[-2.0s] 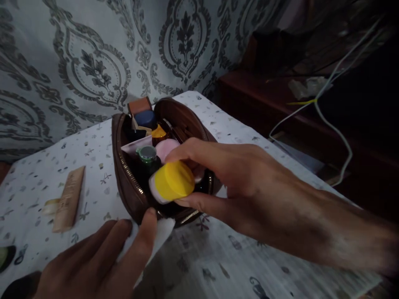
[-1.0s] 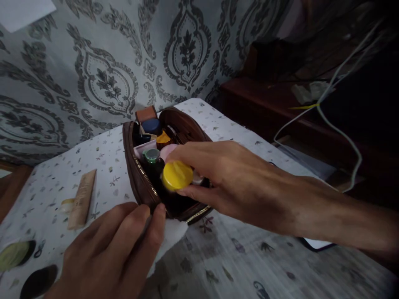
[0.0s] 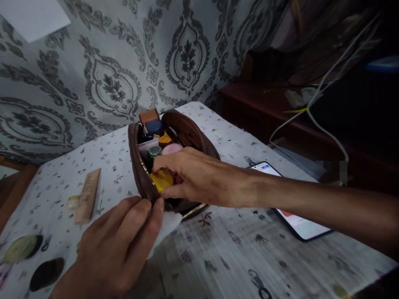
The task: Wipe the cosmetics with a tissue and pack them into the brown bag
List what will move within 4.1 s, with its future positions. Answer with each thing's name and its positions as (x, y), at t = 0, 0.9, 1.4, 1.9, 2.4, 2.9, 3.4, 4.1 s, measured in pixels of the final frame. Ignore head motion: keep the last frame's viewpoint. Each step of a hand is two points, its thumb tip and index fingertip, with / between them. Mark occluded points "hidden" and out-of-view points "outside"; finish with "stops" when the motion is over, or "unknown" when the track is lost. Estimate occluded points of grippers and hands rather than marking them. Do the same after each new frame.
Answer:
yellow-lidded jar: (162, 180) (159, 182) (160, 177) (160, 176) (158, 171) (157, 172) (158, 174) hidden
left hand: (140, 229)/(162, 205) (137, 225)/(160, 207) (138, 225)/(159, 206) (139, 220)/(163, 204) (144, 222)/(163, 212) (151, 220)/(165, 214) (162, 216)/(164, 212) (166, 234)/(175, 211)
right hand: (163, 191)/(163, 186) (161, 190)/(159, 192) (155, 183)/(159, 171) (157, 184)/(159, 171) (156, 181)/(161, 171) (156, 179)/(160, 171) (157, 177)/(159, 167) (178, 197)/(173, 206)

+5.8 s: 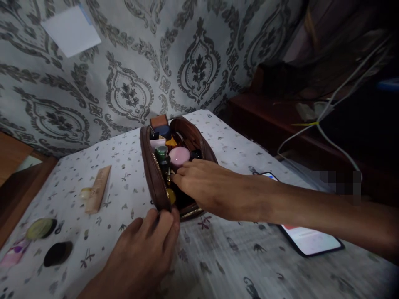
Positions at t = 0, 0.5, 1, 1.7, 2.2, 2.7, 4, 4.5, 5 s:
round black jar: (58, 253) (58, 253) (58, 253) (58, 253) (58, 253) (58, 253) hidden hidden (183, 184)
white tissue: hidden hidden hidden hidden hidden (116, 289) outside outside (128, 256)
left hand: (161, 230)/(176, 209) (167, 231)/(176, 208) (165, 233)/(177, 209) (165, 234)/(178, 210) (132, 256)/(158, 228) (104, 278)/(111, 260) (95, 290)/(109, 285) (106, 265)/(103, 280) (116, 222)/(130, 233)
right hand: (194, 190)/(186, 197) (184, 186)/(173, 194) (183, 183)/(181, 192) (188, 188)/(179, 197) unknown

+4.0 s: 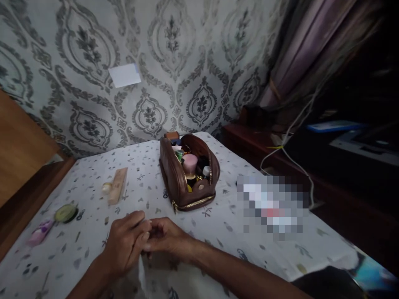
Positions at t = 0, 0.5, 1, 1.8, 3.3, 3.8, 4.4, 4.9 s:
white tissue: (142, 266) (148, 246) (156, 223) (162, 231) (162, 232) (162, 232) (135, 228) (105, 214)
left hand: (145, 229)/(148, 235) (155, 211)/(148, 226) (150, 197)/(154, 211) (161, 207)/(161, 219) (162, 204)/(162, 219) (161, 204)/(162, 218) (132, 202)/(137, 212) (91, 218)/(99, 212)
right hand: (141, 250)/(138, 241) (149, 238)/(143, 220) (197, 185)/(196, 167) (192, 181)/(189, 173) (196, 193)/(194, 187) (196, 193)/(192, 186) (184, 181)/(200, 192) (137, 230)/(158, 236)

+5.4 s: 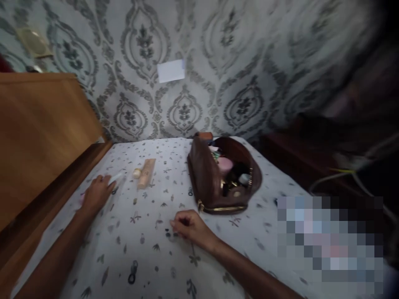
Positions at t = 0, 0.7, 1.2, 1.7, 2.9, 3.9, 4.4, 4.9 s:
green jar with dark lid: (135, 196) (180, 216) (175, 215) (182, 210) (177, 205) (177, 208) (179, 203) (177, 215)
white tissue: (117, 179) (181, 211) (176, 203) (189, 208) (176, 202) (171, 199) (168, 198) (176, 208)
left hand: (115, 181)/(113, 180) (178, 213)/(185, 201) (174, 199)/(181, 197) (179, 215)/(190, 203) (175, 209)/(180, 196) (185, 222)/(176, 207) (173, 206)/(174, 199) (173, 205)/(182, 207)
right hand: (168, 221)/(177, 232) (181, 231)/(173, 216) (177, 236)/(178, 213) (180, 225)/(181, 205) (183, 224)/(184, 203) (180, 222)/(180, 209) (182, 210)/(181, 200) (172, 233)/(177, 212)

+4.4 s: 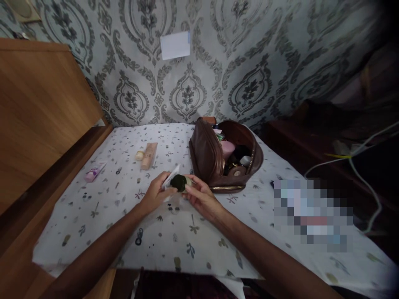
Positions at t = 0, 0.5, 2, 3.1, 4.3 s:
green jar with dark lid: (180, 183) (178, 194) (181, 190) (175, 194) (181, 194)
white tissue: (171, 176) (179, 184) (181, 183) (173, 182) (176, 193)
left hand: (176, 183)/(176, 178) (176, 181)/(184, 184) (182, 199)/(186, 183) (172, 181)/(173, 189) (174, 186)/(181, 177)
right hand: (184, 186)/(183, 178) (175, 206)/(179, 189) (185, 186)/(179, 184) (176, 196)/(171, 194) (175, 198)/(180, 190)

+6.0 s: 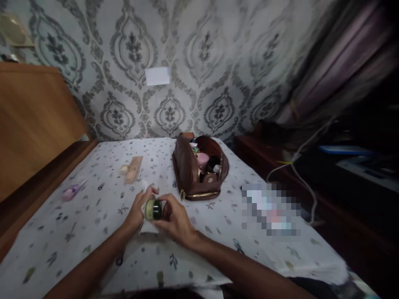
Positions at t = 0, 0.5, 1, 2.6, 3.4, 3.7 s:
green jar with dark lid: (153, 209) (188, 193) (211, 159) hidden (206, 166) (206, 166)
white tissue: (147, 214) (165, 219) (179, 210) (176, 210) (157, 190) (143, 204)
left hand: (153, 186)/(157, 193) (177, 194)/(180, 191) (183, 201)/(184, 210) (181, 202)/(183, 211) (160, 193)/(162, 189) (138, 206)/(144, 202)
right hand: (152, 220)/(158, 201) (188, 204)/(193, 181) (215, 165)/(210, 154) unknown

